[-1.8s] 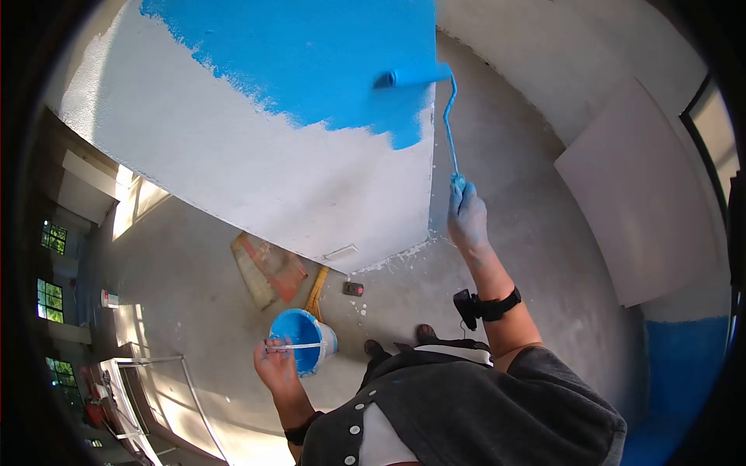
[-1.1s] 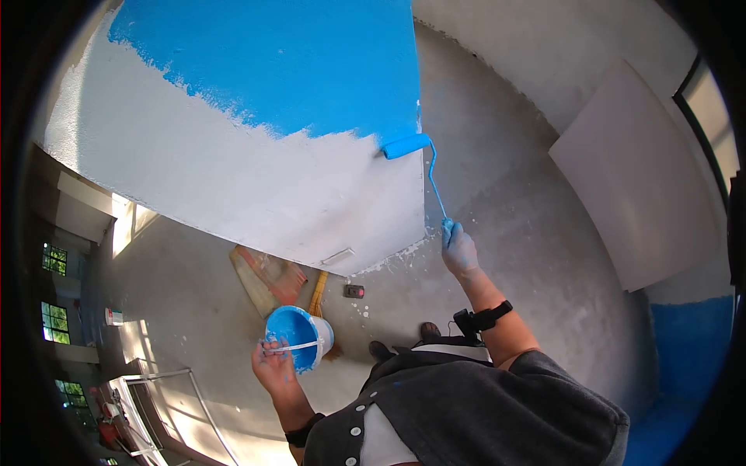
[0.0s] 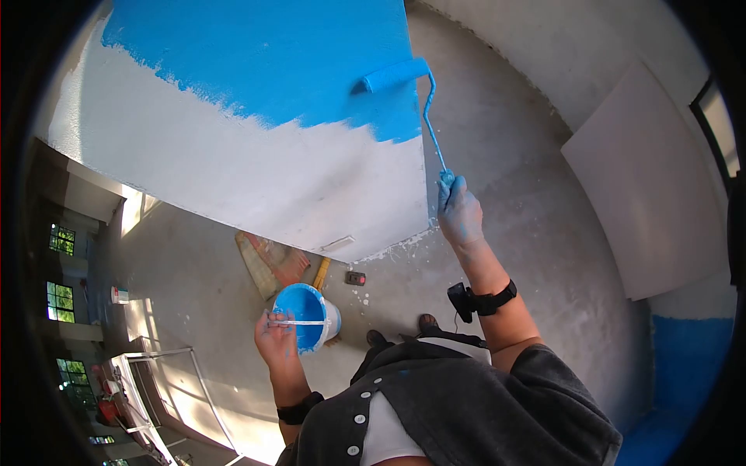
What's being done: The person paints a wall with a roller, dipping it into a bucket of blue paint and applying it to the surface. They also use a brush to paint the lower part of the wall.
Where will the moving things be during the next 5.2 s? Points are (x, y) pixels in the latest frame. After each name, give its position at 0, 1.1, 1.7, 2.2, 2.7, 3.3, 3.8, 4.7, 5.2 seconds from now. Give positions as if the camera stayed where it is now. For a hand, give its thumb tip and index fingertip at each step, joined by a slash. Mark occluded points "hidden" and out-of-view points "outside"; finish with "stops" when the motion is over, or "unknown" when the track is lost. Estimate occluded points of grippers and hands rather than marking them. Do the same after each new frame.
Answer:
blue paint roller: (427, 112) (366, 29) (361, 46) outside outside (142, 25) (297, 141) (338, 156) (364, 137)
bucket of blue paint: (305, 317) (260, 326) (260, 324) (254, 328) (253, 333) (251, 338) (240, 344) (247, 334) (249, 333)
left hand: (263, 315)/(268, 318) (233, 318)/(237, 323) (233, 318)/(236, 318) (228, 323)/(232, 326) (231, 329)/(235, 332) (229, 335)/(232, 338) (220, 338)/(223, 342) (225, 331)/(228, 332) (221, 329)/(224, 331)
right hand: (442, 189)/(455, 195) (386, 154)/(410, 164) (382, 160)/(410, 166) (373, 18)/(414, 45) (372, 93)/(407, 105) (203, 127)/(237, 129) (319, 231)/(338, 227) (344, 230)/(362, 234) (362, 213)/(376, 218)

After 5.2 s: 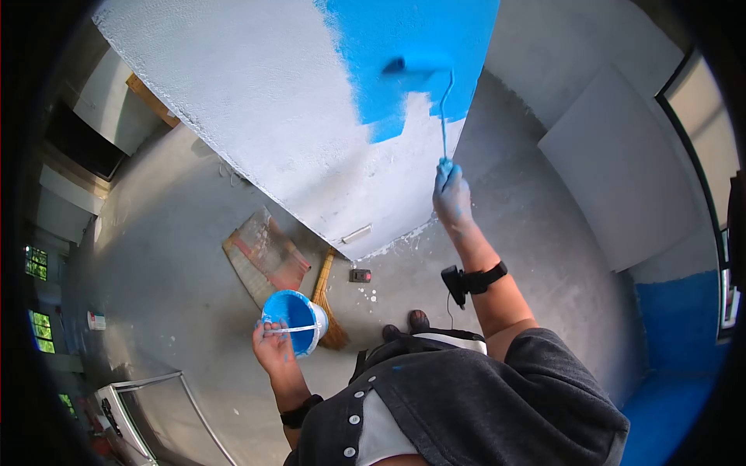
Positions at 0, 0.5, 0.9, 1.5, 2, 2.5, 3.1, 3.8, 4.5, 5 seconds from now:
blue paint roller: (443, 105) (457, 105) (464, 110) (462, 120) (460, 130) (460, 136) (400, 197) (337, 296) (322, 259) outside
bucket of blue paint: (294, 323) (299, 319) (306, 316) (305, 317) (309, 314) (315, 308) (314, 295) (315, 302) (278, 277) (232, 237)
left hand: (257, 323)/(262, 325) (264, 319)/(267, 321) (269, 319)/(273, 321) (271, 319)/(275, 320) (275, 319)/(279, 319) (280, 311)/(283, 310) (291, 301)/(291, 291) (307, 304)/(311, 295) (266, 256)/(277, 243) (171, 148)/(196, 134)
right hand: (440, 168)/(447, 176) (445, 163)/(448, 175) (452, 165)/(451, 179) (438, 160)/(425, 179) (439, 163)/(427, 181) (447, 178)/(438, 197) (404, 267)/(411, 265) (397, 289)/(393, 285) (394, 293)/(400, 284) (360, 84)/(380, 71)

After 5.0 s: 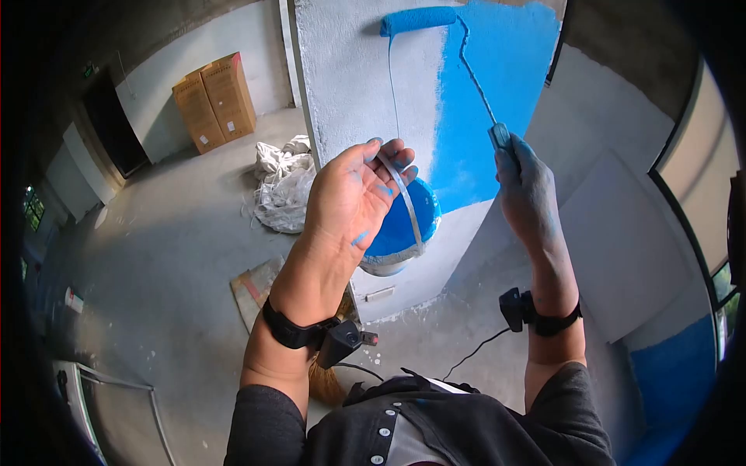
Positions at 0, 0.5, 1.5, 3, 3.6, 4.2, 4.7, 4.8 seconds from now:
blue paint roller: (462, 56) (445, 202) (406, 54) (378, 161) (382, 184) (410, 183) (414, 138) (410, 162)
bucket of blue paint: (396, 224) (363, 247) (273, 314) (267, 329) (269, 334) (272, 339) stops
left hand: (375, 143)/(392, 144) (335, 206)/(345, 201) (244, 294)/(249, 287) (247, 317)/(249, 310) (250, 320)/(251, 314) (247, 325)/(250, 320) stops
right hand: (499, 154)/(502, 150) (458, 265)/(464, 254) (435, 157)/(449, 138) (394, 247)/(412, 229) (411, 268)/(421, 253) (412, 255)/(424, 259) (413, 218)/(426, 220) (412, 240)/(426, 242)

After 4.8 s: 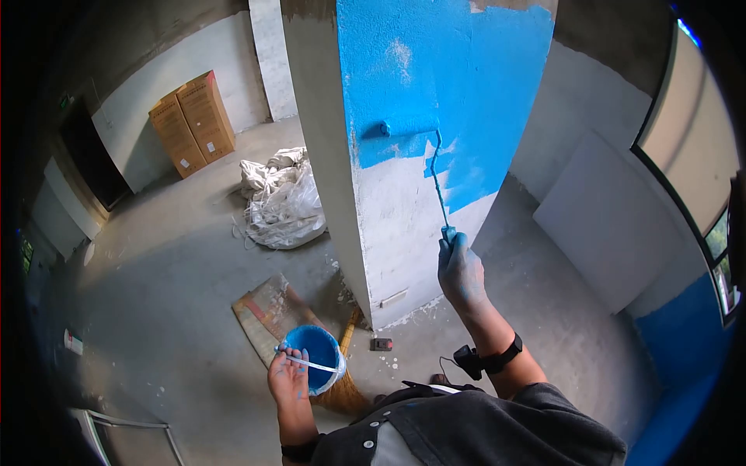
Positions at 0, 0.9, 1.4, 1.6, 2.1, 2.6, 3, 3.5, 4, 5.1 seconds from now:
blue paint roller: (432, 165) (505, 63) (442, 213) (470, 167) (449, 212) (420, 247) (446, 225) (471, 215) (496, 212) (424, 274)
bucket of blue paint: (310, 360) (316, 356) (321, 356) (319, 352) (317, 360) (314, 359) (327, 361) (340, 348) (352, 347) (343, 354)
left hand: (280, 353)/(282, 347) (287, 348)/(288, 343) (290, 348)/(292, 345) (286, 350)/(288, 346) (284, 352)/(287, 347) (288, 356)/(288, 351) (299, 354)/(300, 350) (311, 352)/(312, 348) (319, 344)/(322, 342) (329, 354)/(326, 348)
right hand: (443, 242)/(456, 241) (515, 139)/(523, 153) (446, 270)/(455, 274) (465, 233)/(471, 238) (445, 269)/(450, 271) (414, 301)/(421, 305) (431, 272)/(434, 280) (457, 250)/(449, 267) (488, 232)/(484, 246) (462, 308)/(468, 315)

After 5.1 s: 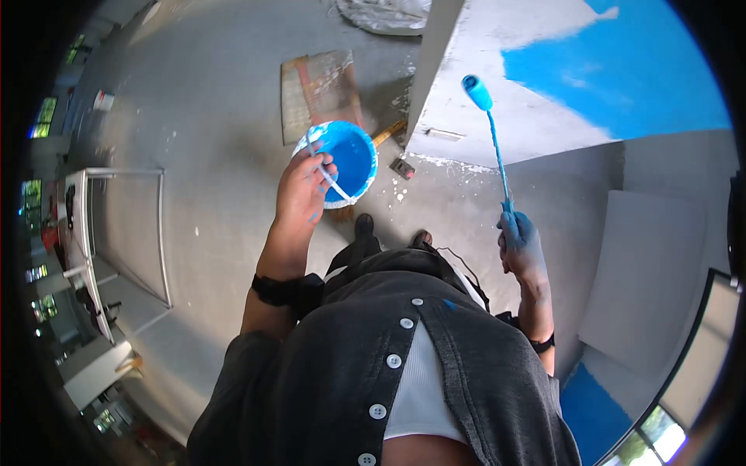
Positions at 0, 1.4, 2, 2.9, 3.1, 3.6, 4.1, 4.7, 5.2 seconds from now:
blue paint roller: (495, 142) (395, 165) (528, 118) hidden hidden outside outside hidden (591, 76)
bucket of blue paint: (336, 164) (367, 157) (436, 78) (324, 129) (306, 131) (279, 161) (272, 164) (265, 169) (260, 166)
left hand: (318, 156)/(322, 146) (359, 155)/(370, 148) (400, 5)/(432, 1) (306, 76)/(328, 72) (280, 93)/(298, 88) (263, 130)/(273, 125) (246, 143)/(256, 136) (239, 147)/(245, 143) (235, 146)/(241, 142)
right hand: (503, 216)/(500, 228) (443, 216)/(447, 206) (536, 241)/(551, 231) (636, 6)/(645, 10) (599, 10)/(607, 12) (541, 109)/(555, 103) (514, 110)/(533, 117) (661, 57)/(646, 71) (542, 145)/(546, 157)

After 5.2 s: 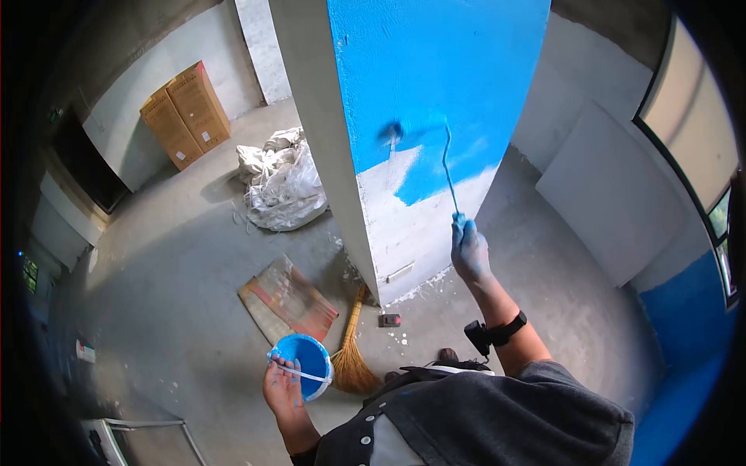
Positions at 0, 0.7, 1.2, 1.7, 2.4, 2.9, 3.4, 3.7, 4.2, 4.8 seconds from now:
blue paint roller: (444, 161) (449, 140) (428, 185) (420, 202) (408, 67) (417, 41) (486, 49) (483, 70) (479, 71) (466, 196)
bucket of blue paint: (300, 367) (326, 342) (327, 338) (315, 348) (303, 351) (299, 356) (306, 366) (321, 369) (374, 376) (368, 395)
left hand: (271, 362)/(274, 357) (293, 338)/(296, 332) (297, 339)/(298, 334) (289, 348)/(290, 342) (280, 346)/(281, 341) (274, 348)/(276, 345) (277, 359)/(279, 356) (291, 369)/(293, 365) (338, 389)/(338, 382) (342, 402)/(337, 396)
right hand: (454, 225)/(462, 228) (459, 207)/(469, 209) (449, 244)/(457, 241) (433, 260)/(445, 259) (430, 162)/(445, 166) (447, 137)/(466, 147) (492, 123)/(504, 134) (490, 139)/(502, 147) (500, 141)/(511, 147) (481, 242)/(487, 245)

